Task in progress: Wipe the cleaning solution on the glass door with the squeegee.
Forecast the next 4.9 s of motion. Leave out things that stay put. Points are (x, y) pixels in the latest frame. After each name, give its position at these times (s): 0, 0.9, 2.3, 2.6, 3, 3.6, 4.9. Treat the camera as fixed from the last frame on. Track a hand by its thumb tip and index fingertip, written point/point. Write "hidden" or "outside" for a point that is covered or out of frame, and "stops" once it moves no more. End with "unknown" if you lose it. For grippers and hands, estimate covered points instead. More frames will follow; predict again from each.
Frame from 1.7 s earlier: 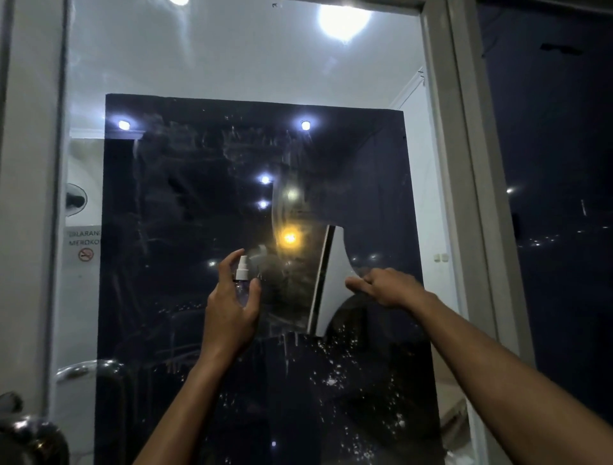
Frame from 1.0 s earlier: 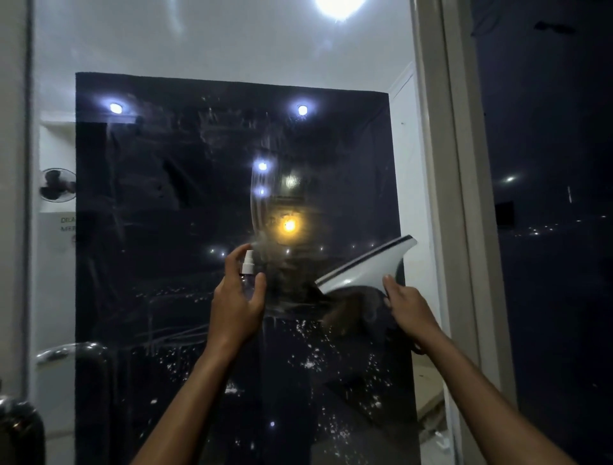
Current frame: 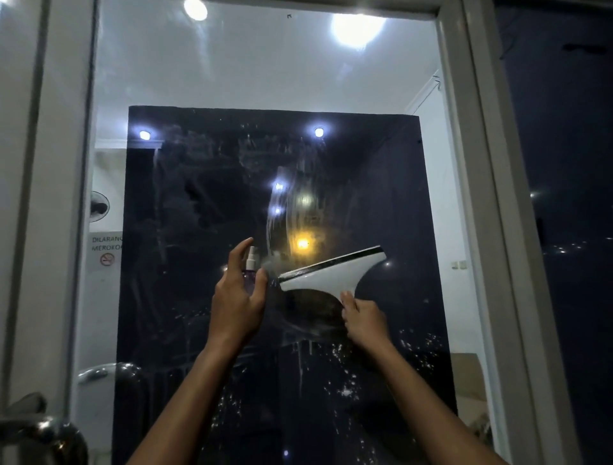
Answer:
white squeegee with black blade: (341, 284) (427, 282) (367, 246) (361, 239) (354, 227) (340, 226) (304, 153)
small clear spray bottle with white nozzle: (250, 273) (267, 279) (235, 179) (220, 185) (207, 188) (177, 172) (199, 189)
left hand: (264, 269)/(254, 239) (282, 274)/(274, 246) (248, 175)/(234, 143) (231, 179)/(218, 155) (219, 182)/(207, 158) (187, 166)/(172, 143) (213, 184)/(201, 153)
right hand: (344, 288)/(344, 320) (433, 276)/(448, 296) (378, 242)/(394, 280) (373, 236)/(389, 273) (366, 226)/(377, 262) (353, 224)/(366, 258) (306, 153)/(297, 172)

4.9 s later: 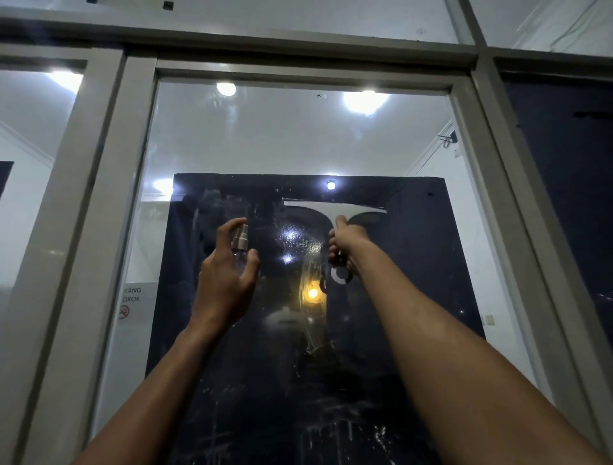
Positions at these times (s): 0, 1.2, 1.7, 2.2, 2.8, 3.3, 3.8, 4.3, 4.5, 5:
white squeegee with black blade: (338, 215) (346, 288) (417, 291) (361, 279) (332, 314) (385, 320) (380, 269) (366, 316) (379, 363) (326, 335)
small clear spray bottle with white nozzle: (240, 253) (270, 293) (301, 301) (270, 314) (268, 324) (285, 333) (278, 320) (278, 343) (279, 347) (292, 347)
left hand: (254, 248)/(245, 219) (282, 290)/(275, 260) (314, 298)/(306, 270) (284, 310)/(276, 280) (282, 321)/(274, 292) (297, 329)/(290, 299) (293, 318)/(284, 288) (290, 338)/(283, 308) (292, 342)/(285, 312) (305, 341)/(295, 311)
right hand: (340, 215)/(331, 233) (354, 288)/(363, 300) (427, 282)/(451, 315) (363, 282)/(350, 309) (343, 317)/(358, 355) (387, 316)/(410, 341) (385, 273)/(389, 301) (367, 319)/(362, 348) (379, 367)/(379, 406) (331, 332)/(344, 346)

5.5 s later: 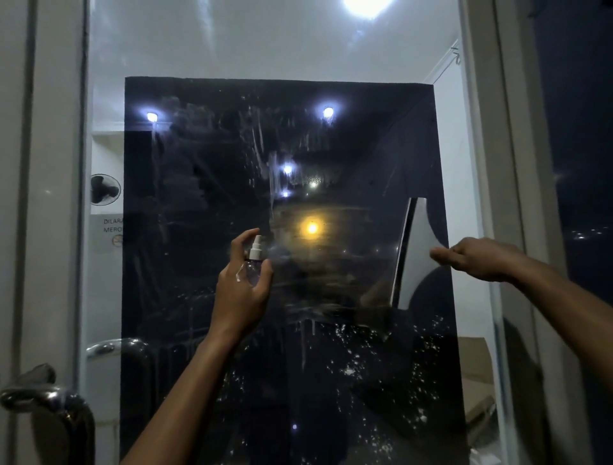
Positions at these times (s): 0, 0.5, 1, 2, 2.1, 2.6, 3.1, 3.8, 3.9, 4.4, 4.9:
white squeegee with black blade: (422, 253) (408, 175) (426, 278) (472, 227) (465, 221) (441, 250) (424, 305) (465, 303) (490, 304) (433, 282) (382, 285)
small clear spray bottle with white nozzle: (255, 263) (288, 249) (312, 260) (334, 253) (339, 251) (346, 263) (335, 288) (320, 300) (316, 304) (303, 299) (268, 289)
left hand: (269, 261)/(261, 231) (300, 248)/(293, 219) (324, 259)/(317, 230) (346, 253)/(339, 224) (351, 251)/(344, 222) (358, 261)/(351, 233) (348, 286)/(340, 258) (333, 298)/(326, 269) (329, 302)/(322, 272) (317, 296)/(309, 268) (279, 282)/(274, 258)
right hand: (428, 249)/(442, 264) (412, 178)/(412, 203) (428, 284)/(429, 313) (479, 221)/(492, 236) (475, 212)/(488, 234) (442, 252)/(438, 279) (434, 309)/(434, 346) (472, 303)/(485, 314) (497, 303)/(508, 315) (450, 282)/(449, 295) (393, 281)/(423, 306)

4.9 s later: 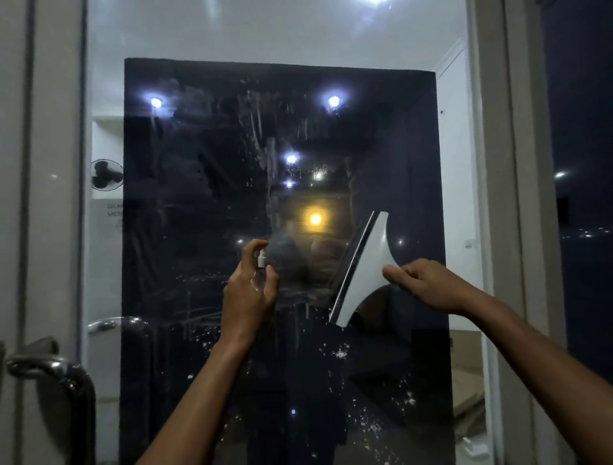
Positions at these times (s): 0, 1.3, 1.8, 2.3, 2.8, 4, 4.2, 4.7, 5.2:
white squeegee with black blade: (374, 271) (363, 296) (353, 254) (362, 334) (315, 312) (358, 365) (360, 361) (333, 328) (391, 327)
small clear spray bottle with white nozzle: (261, 272) (244, 281) (251, 280) (255, 298) (250, 316) (264, 330) (268, 338) (270, 332) (282, 321)
left hand: (272, 266)/(268, 242) (257, 276)/(248, 247) (264, 277)/(255, 246) (268, 295)/(258, 265) (264, 311)/(255, 282) (278, 328)/(268, 297) (280, 334)/(271, 304) (284, 328)/(273, 298) (295, 318)/(285, 289)
right hand: (384, 268)/(412, 293) (366, 293)/(385, 318) (357, 255)/(352, 289) (366, 341)/(365, 379) (318, 309)/(338, 331) (359, 371)/(352, 404) (362, 370)/(360, 407) (335, 328)/(359, 343) (401, 329)/(429, 356)

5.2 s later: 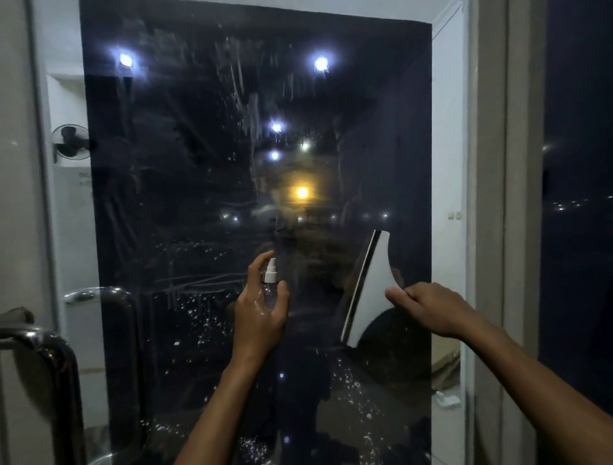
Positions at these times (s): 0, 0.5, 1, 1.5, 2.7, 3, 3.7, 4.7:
white squeegee with black blade: (377, 290) (356, 288) (311, 303) (262, 261) (307, 288) (353, 291) (341, 334) (421, 333)
small clear spray bottle with white nozzle: (270, 286) (238, 279) (180, 300) (128, 299) (179, 320) (214, 320) (241, 335) (297, 354)
left hand: (283, 283)/(272, 254) (252, 273)/(242, 248) (196, 292)/(184, 267) (146, 290)/(128, 262) (196, 316)/(180, 286) (229, 316)/(215, 286) (255, 330)/(244, 299) (310, 350)/(300, 320)
right hand: (387, 292)/(413, 316) (366, 285)/(389, 314) (320, 301)/(350, 329) (263, 270)/(264, 304) (304, 289)/(325, 307) (357, 288)/(382, 313) (344, 339)/(341, 375) (427, 335)/(445, 353)

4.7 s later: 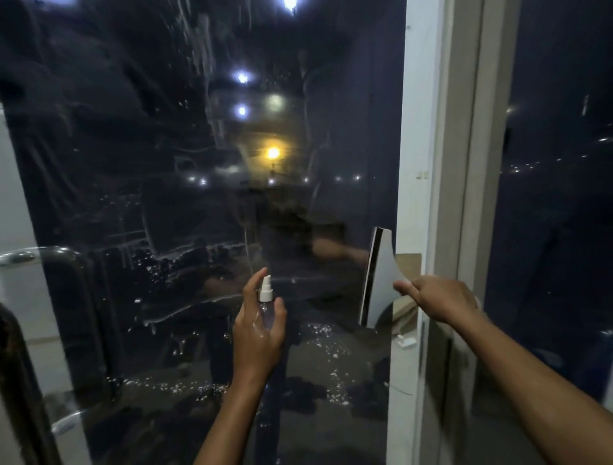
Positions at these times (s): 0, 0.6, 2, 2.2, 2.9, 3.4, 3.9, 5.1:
white squeegee with black blade: (386, 281) (377, 250) (419, 307) (401, 301) (397, 357) (374, 316) (290, 288) (214, 84)
small clear spray bottle with white nozzle: (266, 304) (276, 297) (325, 318) (330, 320) (338, 325) (299, 293) (166, 249) (65, 50)
left hand: (279, 300)/(268, 271) (290, 292)/(280, 262) (336, 316)/(328, 287) (342, 318)/(333, 288) (350, 323)/(343, 293) (313, 291)/(305, 257) (186, 244)/(170, 212) (86, 49)/outside
right hand: (392, 282)/(407, 298) (382, 253)/(381, 283) (429, 311)/(439, 339) (409, 304)/(406, 338) (403, 360)/(413, 396) (385, 321)/(372, 352) (299, 287)/(321, 314) (221, 90)/(219, 136)

